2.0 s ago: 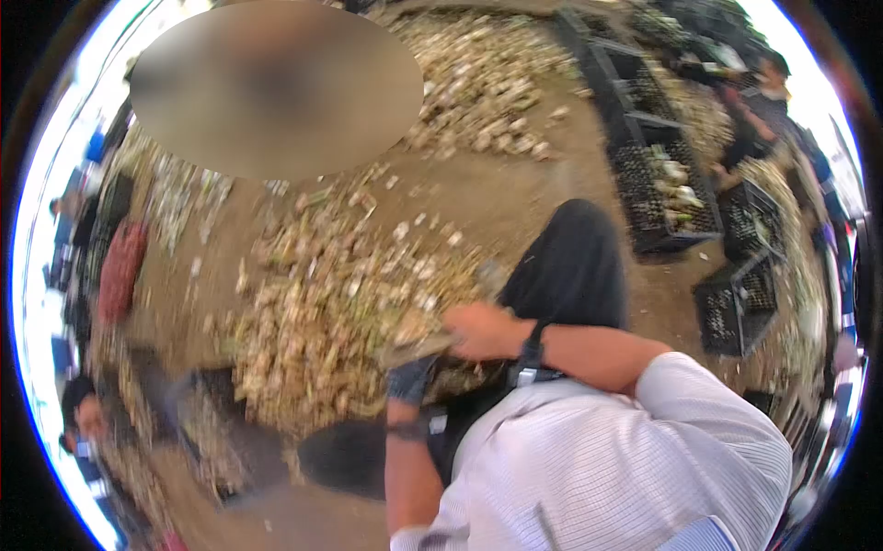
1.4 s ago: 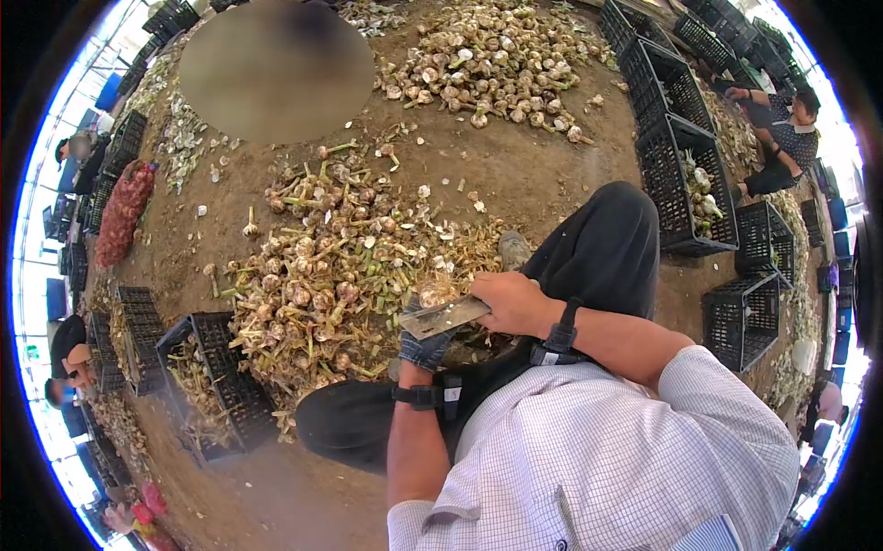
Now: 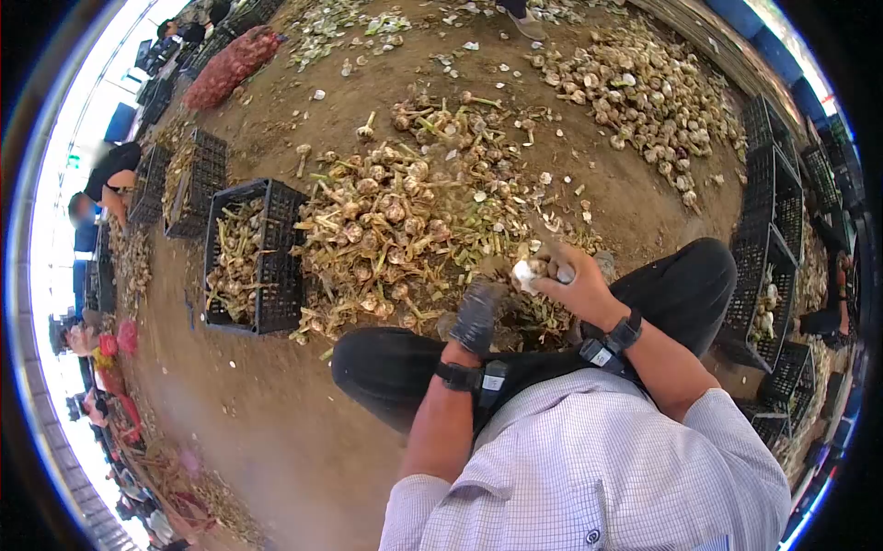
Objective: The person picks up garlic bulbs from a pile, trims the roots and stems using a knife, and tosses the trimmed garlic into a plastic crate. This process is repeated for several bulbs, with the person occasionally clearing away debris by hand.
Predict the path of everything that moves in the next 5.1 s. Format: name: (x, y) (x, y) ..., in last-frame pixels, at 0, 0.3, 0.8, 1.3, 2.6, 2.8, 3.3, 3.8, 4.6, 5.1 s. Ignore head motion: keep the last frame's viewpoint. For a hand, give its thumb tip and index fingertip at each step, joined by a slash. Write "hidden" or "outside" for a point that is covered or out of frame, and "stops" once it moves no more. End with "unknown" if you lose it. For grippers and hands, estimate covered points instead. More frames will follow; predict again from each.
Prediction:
broad-bladed knife: (555, 256) (500, 288) (535, 258) (599, 184) (550, 225) (538, 224) (498, 185) (549, 196) (530, 269) (508, 303)
garlic bulb: (527, 274) (498, 315) (481, 322) (559, 239) hidden hidden hidden hidden hidden hidden
garlic bulb: hidden hidden hidden (327, 347) (344, 336) (365, 332) (397, 228) (544, 232) (496, 274) (501, 277)
left hand: (515, 297)/(512, 276) (505, 325)/(502, 294) (495, 310)/(490, 284) (493, 298)/(460, 272) (343, 342)/(339, 348) (352, 347)/(344, 351) (357, 273)/(343, 268) (503, 278)/(496, 259) (516, 298)/(507, 273) (522, 315)/(514, 290)
right hand: (537, 285)/(544, 263) (520, 304)/(530, 288) (550, 279)/(563, 279) (591, 227)/(591, 227) (562, 259)/(568, 248) (548, 264)/(556, 248) (504, 229)/(498, 229) (552, 232)/(533, 237) (524, 285)/(529, 265) (544, 315)/(550, 295)

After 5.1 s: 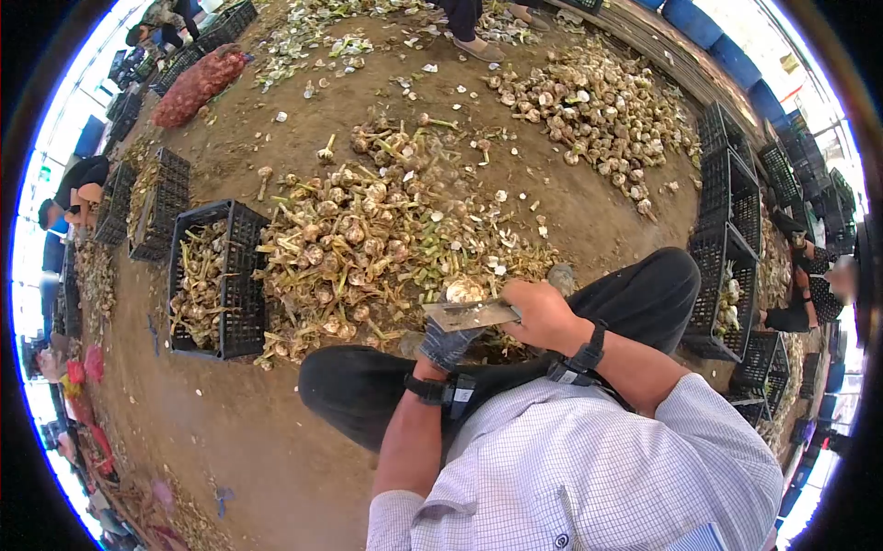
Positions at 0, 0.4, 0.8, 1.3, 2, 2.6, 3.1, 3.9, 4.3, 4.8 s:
broad-bladed knife: (470, 314) (469, 310) (500, 246) (471, 312) (509, 259) (630, 173) (543, 256) (516, 261) (490, 297) (474, 306)
garlic bulb: (462, 292) (457, 293) (461, 296) (468, 321) (475, 327) hidden hidden hidden hidden hidden
garlic bulb: hidden hidden hidden hidden hidden hidden hidden (314, 233) (463, 278) (458, 291)
left hand: (485, 327)/(476, 303) (479, 321)/(470, 305) (495, 313)/(480, 287) (484, 321)/(488, 306) (466, 323)/(472, 305) (304, 262)/(296, 255) (339, 276)/(324, 265) (333, 257)/(322, 228) (481, 309)/(483, 285) (474, 317)/(468, 300)
right hand: (506, 324)/(511, 304) (502, 313)/(505, 298) (505, 281)/(509, 279) (496, 323)/(502, 298) (514, 292)/(527, 294) (605, 193)/(606, 205) (532, 271)/(544, 268) (517, 276)/(524, 277) (528, 316)/(538, 297) (509, 311)/(514, 296)

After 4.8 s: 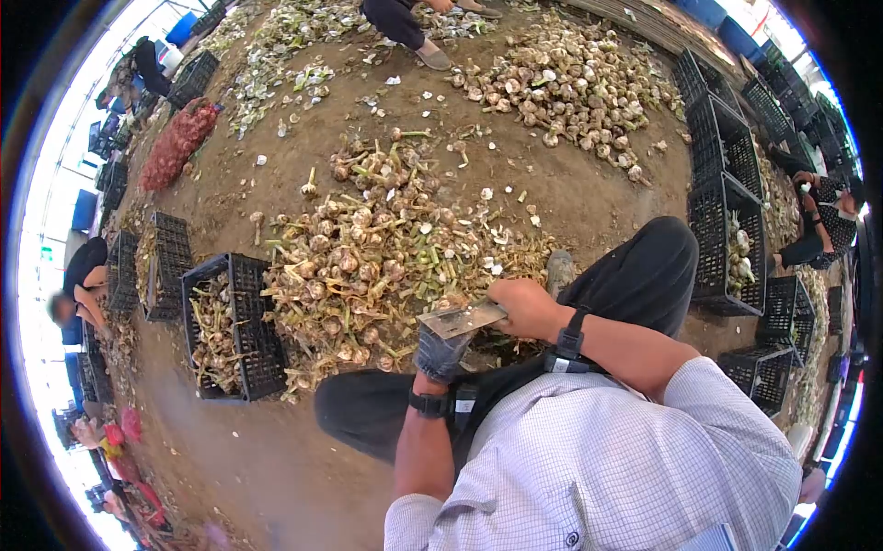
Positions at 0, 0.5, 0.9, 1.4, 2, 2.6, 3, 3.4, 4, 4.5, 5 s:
broad-bladed knife: (462, 318) (465, 247) (443, 322) (512, 281) (620, 132) (497, 262) (503, 258) (506, 261) (452, 293) (481, 271) (468, 248)
garlic bulb: (447, 304) (465, 312) (460, 330) (449, 339) hidden hidden hidden hidden hidden hidden hidden
garlic bulb: hidden hidden hidden hidden hidden hidden hidden hidden (359, 377) (436, 349) (463, 311)
left hand: (466, 328)/(459, 312) (490, 327)/(467, 292) (460, 318)/(464, 305) (443, 322)/(447, 310) (414, 335)/(387, 316) (350, 367)/(337, 374) (366, 347)/(348, 362) (339, 379)/(349, 370) (361, 366)/(358, 341) (425, 324)/(441, 319) (481, 333)/(453, 293)
right hand: (498, 317)/(500, 301) (465, 303)/(471, 292) (466, 335)/(470, 306) (524, 300)/(538, 293) (581, 170)/(584, 176) (519, 274)/(528, 266) (521, 290)/(529, 280) (520, 290)/(531, 282) (472, 309)/(472, 300) (510, 306)/(521, 294) (471, 300)/(474, 293)

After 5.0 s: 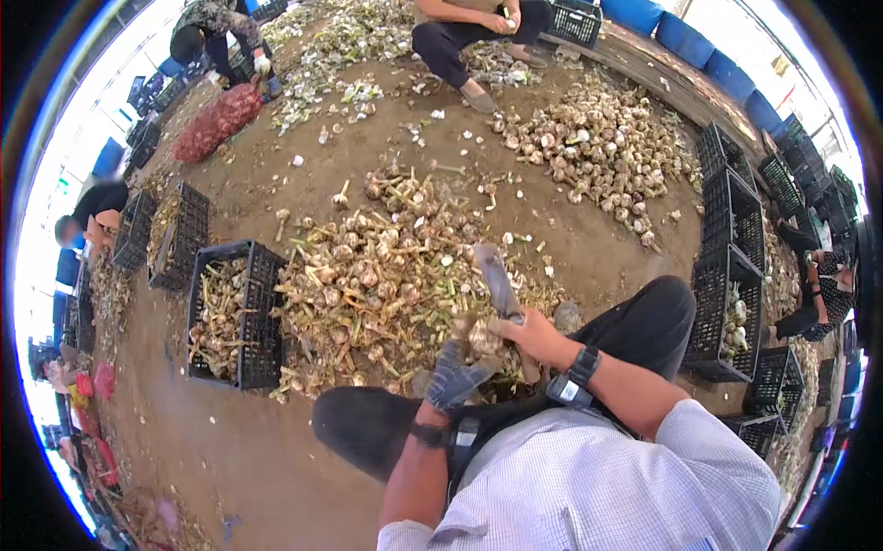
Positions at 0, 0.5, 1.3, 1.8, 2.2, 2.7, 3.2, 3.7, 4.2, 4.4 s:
broad-bladed knife: (497, 280) (482, 347) (535, 309) (526, 280) (628, 190) (533, 269) (523, 283) (518, 293) (493, 297) (487, 297)
garlic bulb: (483, 336) (466, 342) (462, 342) (511, 325) hidden hidden hidden hidden hidden hidden
garlic bulb: hidden hidden hidden hidden hidden hidden hidden hidden (281, 374) (263, 348)
left hand: (498, 358)/(477, 319) (490, 363)/(479, 338) (484, 355)/(469, 333) (495, 355)/(459, 337) (582, 398)/(576, 370) (456, 529)/(480, 495) (300, 389)/(291, 391) (305, 385)/(298, 386) (299, 379)/(285, 371) (285, 353)/(269, 336)
right hand: (493, 327)/(494, 323) (504, 361)/(512, 346) (533, 332)/(539, 323) (517, 320)/(518, 321) (604, 230)/(613, 231) (532, 301)/(540, 302) (524, 313)/(535, 312) (524, 319)/(536, 312) (512, 323)/(527, 330) (501, 320)/(508, 320)

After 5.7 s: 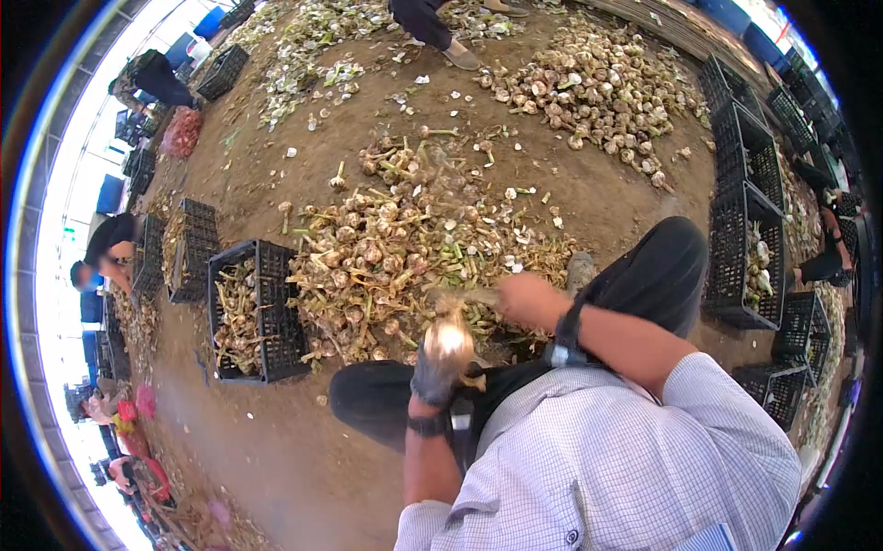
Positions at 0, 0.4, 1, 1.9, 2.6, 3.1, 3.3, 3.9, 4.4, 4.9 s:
broad-bladed knife: (466, 295) (485, 252) (474, 311) (489, 260) (591, 177) (524, 281) (525, 290) (526, 301) stops
garlic bulb: (448, 340) (467, 309) (479, 319) (499, 309) hidden hidden hidden hidden hidden hidden
left hand: (467, 347)/(464, 334) (494, 326)/(473, 298) (490, 324)/(493, 306) (510, 321)/(488, 308) (309, 389)/(298, 383) (358, 350)/(343, 357) (355, 340)/(345, 355) (375, 369)/(367, 380) (370, 347)/(350, 349) (386, 362)/(367, 361)
right hand: (515, 306)/(518, 295) (485, 296)/(486, 292) (493, 326)/(494, 298) (496, 304)/(503, 290) (572, 205)/(576, 210) (527, 300)/(538, 290) (530, 308)/(541, 297) (531, 318)/(538, 305) (534, 321)/(545, 309) (534, 320)/(544, 310)

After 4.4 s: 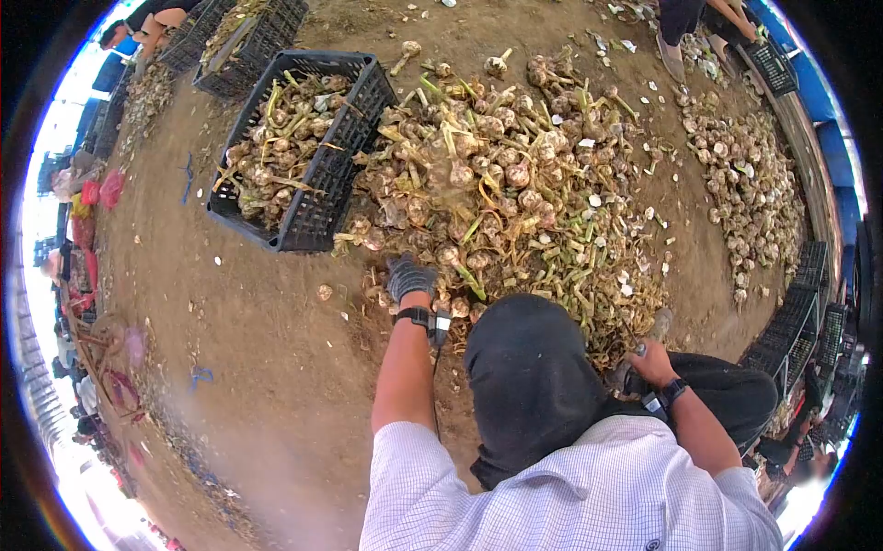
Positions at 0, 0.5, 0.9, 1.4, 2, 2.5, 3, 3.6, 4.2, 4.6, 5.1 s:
handful of garlic scraps: hidden hidden hidden hidden hidden (343, 319) (375, 310) (262, 199) hidden hidden hidden
left hand: (432, 269)/(402, 255) (440, 295)/(413, 280) (442, 289)/(429, 274) (450, 296)/(431, 284) (375, 291)/(361, 293) (346, 316)/(351, 319) (403, 317)/(376, 307) (223, 191)/(250, 180) (445, 306)/(425, 299) (389, 301)/(377, 299) (402, 282)/(386, 265)

